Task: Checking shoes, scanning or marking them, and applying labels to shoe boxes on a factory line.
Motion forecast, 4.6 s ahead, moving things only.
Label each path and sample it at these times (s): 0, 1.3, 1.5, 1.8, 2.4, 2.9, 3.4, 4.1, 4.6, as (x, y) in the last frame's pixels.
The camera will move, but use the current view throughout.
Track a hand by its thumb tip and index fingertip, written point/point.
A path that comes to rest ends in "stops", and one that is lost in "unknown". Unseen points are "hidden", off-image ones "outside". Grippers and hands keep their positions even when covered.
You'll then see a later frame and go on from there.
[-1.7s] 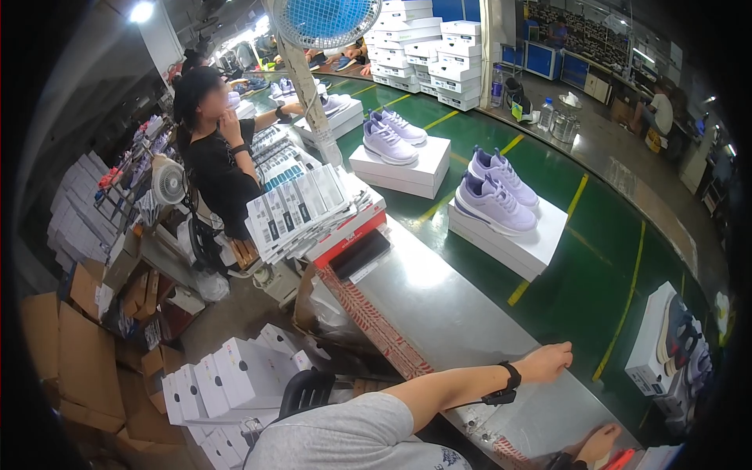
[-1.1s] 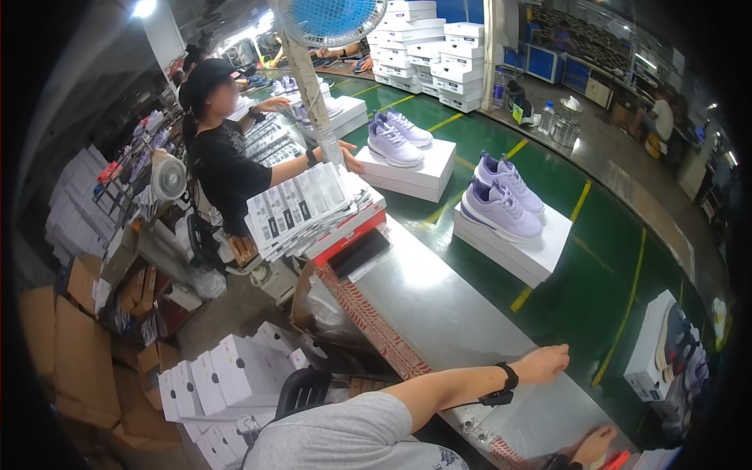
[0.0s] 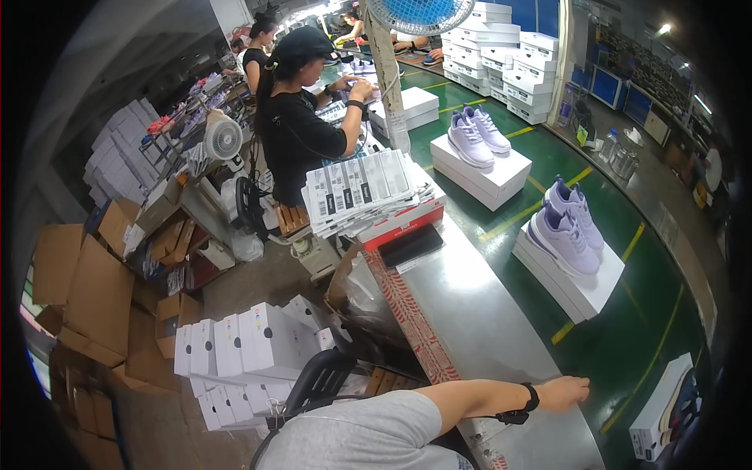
white shoe box with lavender sneakers on top: (569, 261) (569, 261) (569, 261) (569, 261) (569, 261) (569, 261) (604, 309) (625, 319) (625, 319)
left hand: (571, 401)/(577, 399) (569, 398)/(575, 397) (571, 400)/(577, 399) (569, 395)/(574, 395) (570, 395)/(575, 395) (549, 274)/(537, 249) (568, 288)/(563, 255) (574, 307)/(566, 278) (578, 382)/(583, 371)

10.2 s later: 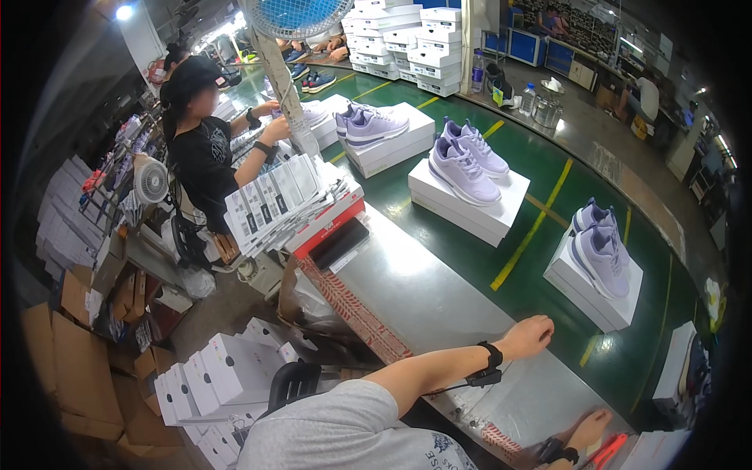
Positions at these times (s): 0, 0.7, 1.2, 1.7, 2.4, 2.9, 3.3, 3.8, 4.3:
left hand: (547, 336)/(547, 332) (544, 333)/(544, 329) (542, 333)/(542, 328) (539, 331)/(539, 327) (537, 326)/(537, 323) (534, 326)/(534, 322) stops

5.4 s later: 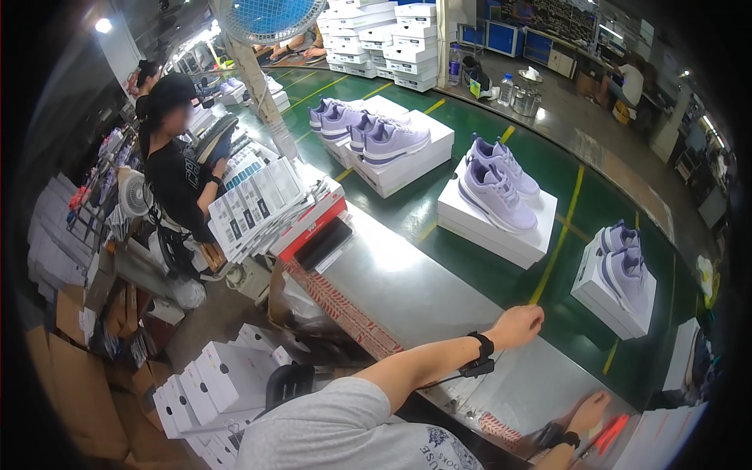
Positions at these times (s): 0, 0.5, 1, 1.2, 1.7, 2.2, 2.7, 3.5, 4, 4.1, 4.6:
right hand: (601, 394)/(603, 394) (599, 393)/(601, 393) (598, 391)/(600, 391) (597, 391)/(599, 391) (597, 389)/(598, 390) (596, 389)/(597, 389) (594, 388)/(597, 388) stops

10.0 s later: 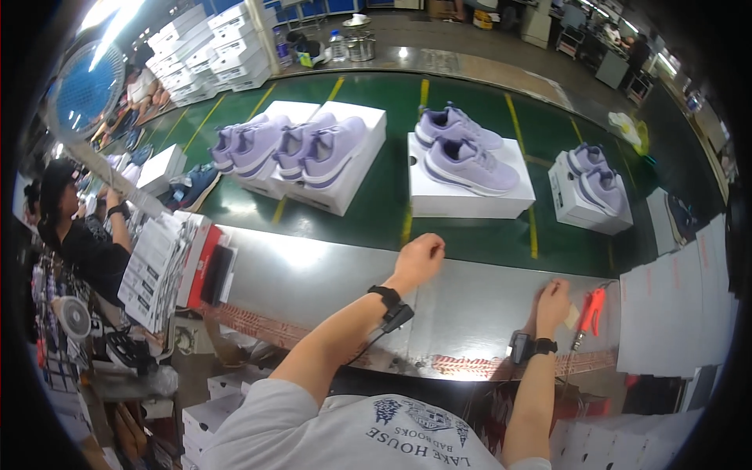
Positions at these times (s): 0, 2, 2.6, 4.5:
white shoe box with lavender sneakers on top: (470, 174) (512, 178) (516, 184) (589, 217)
white shoe box with lavender sneakers on top: (334, 159) (422, 155) (426, 153) (524, 185)
white shoe box with lavender sneakers on top: (266, 150) (348, 140) (349, 141) (455, 169)
left hand: (439, 249)/(440, 246) (357, 170)/(329, 187) (376, 169)/(371, 174) (484, 250)/(484, 245)
right hand: (554, 282)/(556, 281) (470, 192)/(465, 203) (484, 190)/(480, 205) unknown

